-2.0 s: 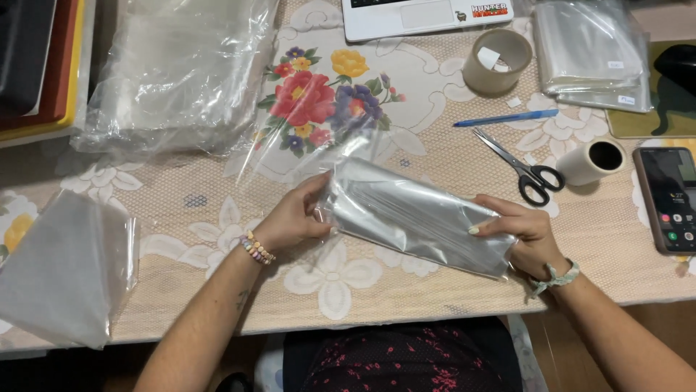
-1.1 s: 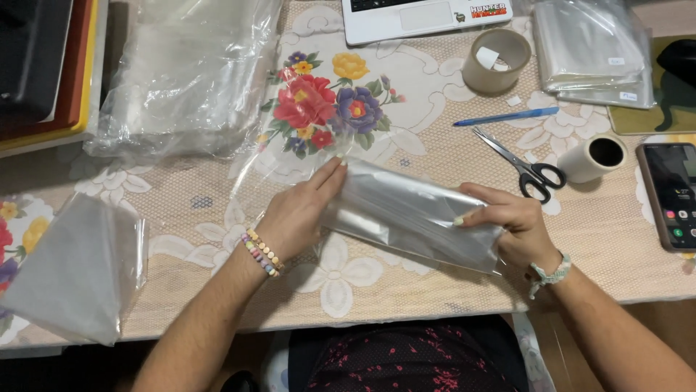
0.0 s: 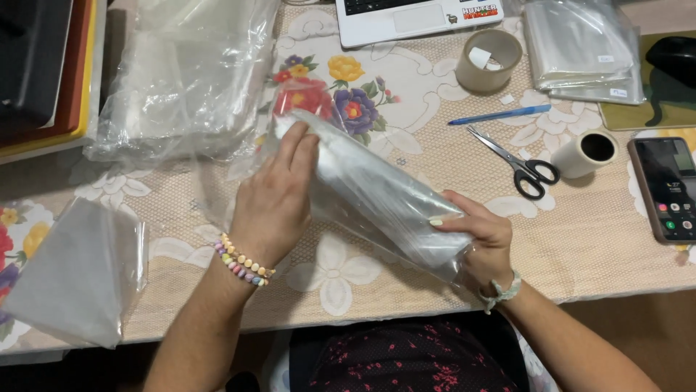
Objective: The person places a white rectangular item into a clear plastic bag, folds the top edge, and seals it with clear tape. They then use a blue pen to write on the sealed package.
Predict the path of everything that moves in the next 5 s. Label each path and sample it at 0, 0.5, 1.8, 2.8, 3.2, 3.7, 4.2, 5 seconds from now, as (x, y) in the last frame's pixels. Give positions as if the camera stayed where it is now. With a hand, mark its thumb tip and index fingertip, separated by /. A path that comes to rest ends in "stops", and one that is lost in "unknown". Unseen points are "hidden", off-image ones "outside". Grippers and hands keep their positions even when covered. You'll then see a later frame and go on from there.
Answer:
stack of silvery-white plastic sleeves: (375, 194) (375, 170) (370, 159) (381, 171) (350, 152) (346, 151) (361, 136) (364, 124)
clear plastic bag: (315, 169) (349, 153) (354, 137) (360, 138) (356, 142) (352, 151) (365, 142) (369, 143)
left hand: (282, 190)/(310, 134) (342, 217)/(399, 174) (326, 149)/(283, 132) (376, 92)/(394, 75) (445, 127)/(453, 142) (501, 207)/(507, 193) (424, 190)/(421, 177) (357, 238)/(359, 204)
right hand: (437, 234)/(438, 224) (434, 215)/(434, 207) (435, 195)/(440, 179) (411, 202)/(426, 172) (415, 188)/(421, 167) (390, 184)/(399, 160) (391, 184)/(393, 160) (402, 153)/(392, 160)

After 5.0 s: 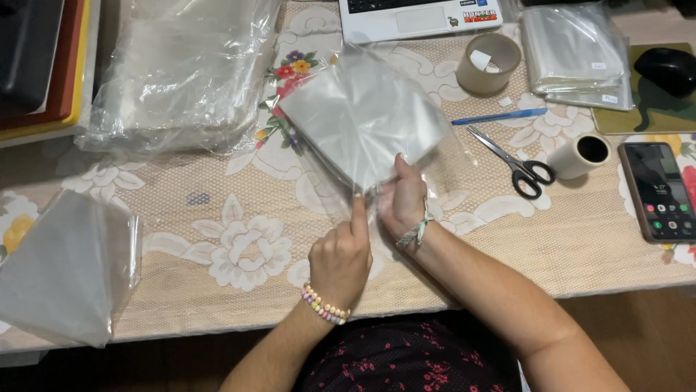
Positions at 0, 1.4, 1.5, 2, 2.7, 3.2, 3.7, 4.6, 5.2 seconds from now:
stack of silvery-white plastic sleeves: (362, 122) (342, 134) (341, 132) (343, 133) (353, 127) stops
clear plastic bag: (370, 139) (354, 151) (353, 149) (360, 150) (359, 150) (358, 146) (362, 149) stops
left hand: (357, 234)/(360, 199) (344, 254)/(355, 233) (344, 254)/(354, 233) (340, 253)/(353, 234) (335, 254)/(347, 243) (331, 243)/(339, 236) (420, 149)/(415, 113) (399, 83)/(388, 56) (407, 111)/(404, 72)
right hand: (400, 151)/(390, 158) (342, 126)/(343, 101) (336, 119)/(341, 93) (331, 223)/(315, 172) (361, 208)/(378, 158) (394, 185)/(409, 155) (494, 188)/(499, 183) (439, 166)/(457, 183) (497, 163)/(503, 153)

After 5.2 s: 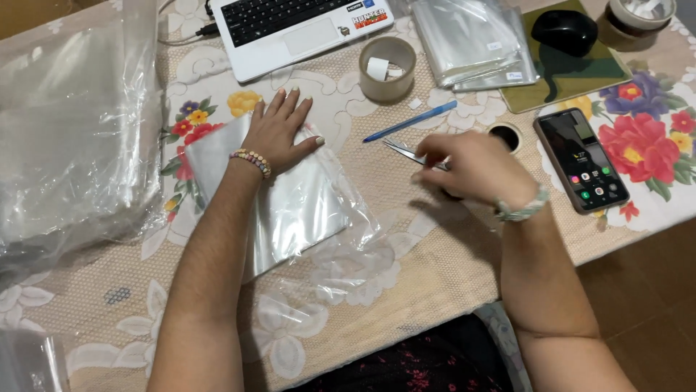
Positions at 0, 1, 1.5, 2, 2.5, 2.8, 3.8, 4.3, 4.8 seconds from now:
roll of clear packing tape: (387, 70) (383, 67) (339, 147) (337, 187) (330, 190) (323, 197) (317, 185) (390, 98) (388, 108)
left hand: (321, 139)/(310, 97) (275, 171)/(239, 144) (269, 170)/(270, 138) (323, 210)/(321, 195) (308, 199)/(306, 192) (280, 190)/(280, 186) (308, 203)/(303, 164) (231, 185)/(223, 153) (153, 184)/(140, 161)
right hand: (417, 180)/(421, 166) (363, 91)/(391, 23) (342, 183)/(358, 94) (329, 220)/(364, 139) (325, 225)/(355, 140) (324, 229)/(350, 145) (323, 218)/(343, 142) (368, 111)/(394, 50) (368, 39)/(379, 44)

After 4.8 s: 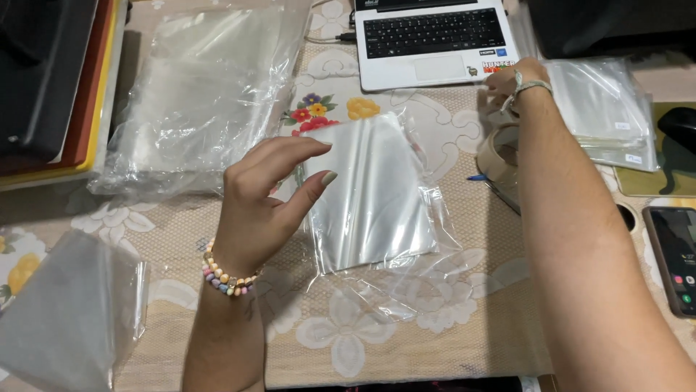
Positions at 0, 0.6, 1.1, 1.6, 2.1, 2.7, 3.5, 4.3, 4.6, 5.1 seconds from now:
stack of silvery-white plastic sleeves: (368, 193) (368, 193) (368, 193) (368, 193) (368, 193) (368, 193) (363, 204) (359, 209) stops
clear plastic bag: (376, 215) (376, 215) (376, 215) (376, 215) (376, 215) (371, 213) (371, 212) (364, 208) stops
small piece of clear tape: hidden hidden (440, 204) (449, 237) (468, 237) hidden hidden hidden hidden (426, 202)
left hand: (330, 172)/(328, 149) (341, 177)/(338, 154) (378, 207)/(377, 186) (424, 257)/(414, 229) (354, 236)/(359, 234) (313, 303)/(323, 290) (295, 286)/(304, 282) (288, 268)/(287, 270) (343, 291)/(353, 264) (421, 305)/(375, 249)
right hand: (491, 85)/(499, 91) (489, 68)/(502, 72) (447, 202)/(443, 204) (459, 242)/(457, 237) (476, 234)/(470, 218) (464, 267)/(456, 252) (465, 267)/(479, 234) (434, 250)/(460, 212) (434, 249)/(459, 209) (425, 214)/(427, 197)

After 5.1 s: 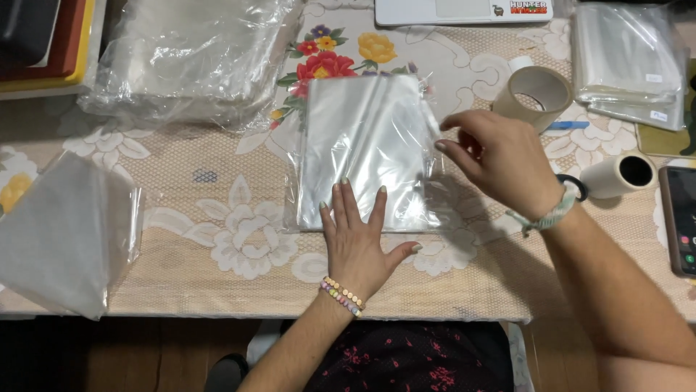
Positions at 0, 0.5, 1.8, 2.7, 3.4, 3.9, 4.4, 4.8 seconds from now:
roll of clear packing tape: (533, 99) (533, 99) (533, 99) (516, 38) (488, 43) stops
small piece of clear tape: (437, 139) (368, 181) (362, 175) hidden hidden hidden hidden hidden
left hand: (422, 247)/(379, 191) (423, 253)/(383, 191) (420, 252)/(380, 192) (459, 153)/(456, 145) (452, 145)/(456, 141) (437, 142)/(444, 146) stops
right hand: (435, 152)/(439, 134) (370, 185)/(371, 172) (364, 172)/(387, 147) (497, 61)/(504, 61) (535, 85)/(537, 74) (532, 103)/(549, 90) (541, 67)/(534, 63) (541, 73)/(537, 73)

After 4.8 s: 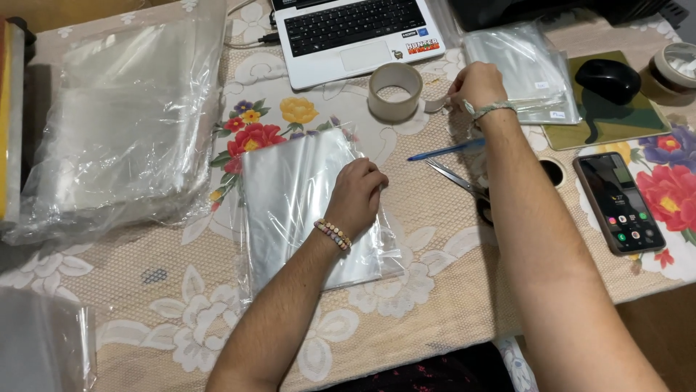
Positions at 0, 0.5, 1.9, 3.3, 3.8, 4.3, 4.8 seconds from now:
stack of silvery-white plastic sleeves: (310, 210) (310, 210) (322, 225) (317, 234) stops
clear plastic bag: (313, 210) (313, 210) (323, 221) (314, 234) stops
small white sticker label: hidden (404, 188) hidden (356, 227) (350, 241) (352, 241) (348, 251)
left hand: (376, 184)/(386, 187) (394, 170)/(406, 183) (270, 166)/(250, 160) (354, 258)/(359, 234) (343, 242)/(347, 242) (348, 250)/(350, 246) (351, 258)/(355, 256)
right hand: (456, 99)/(452, 99) (414, 188)/(415, 194) (400, 318)/(399, 319) (361, 222)/(355, 222) (358, 230)/(355, 232) (356, 233)/(352, 233) (353, 260)/(350, 263)

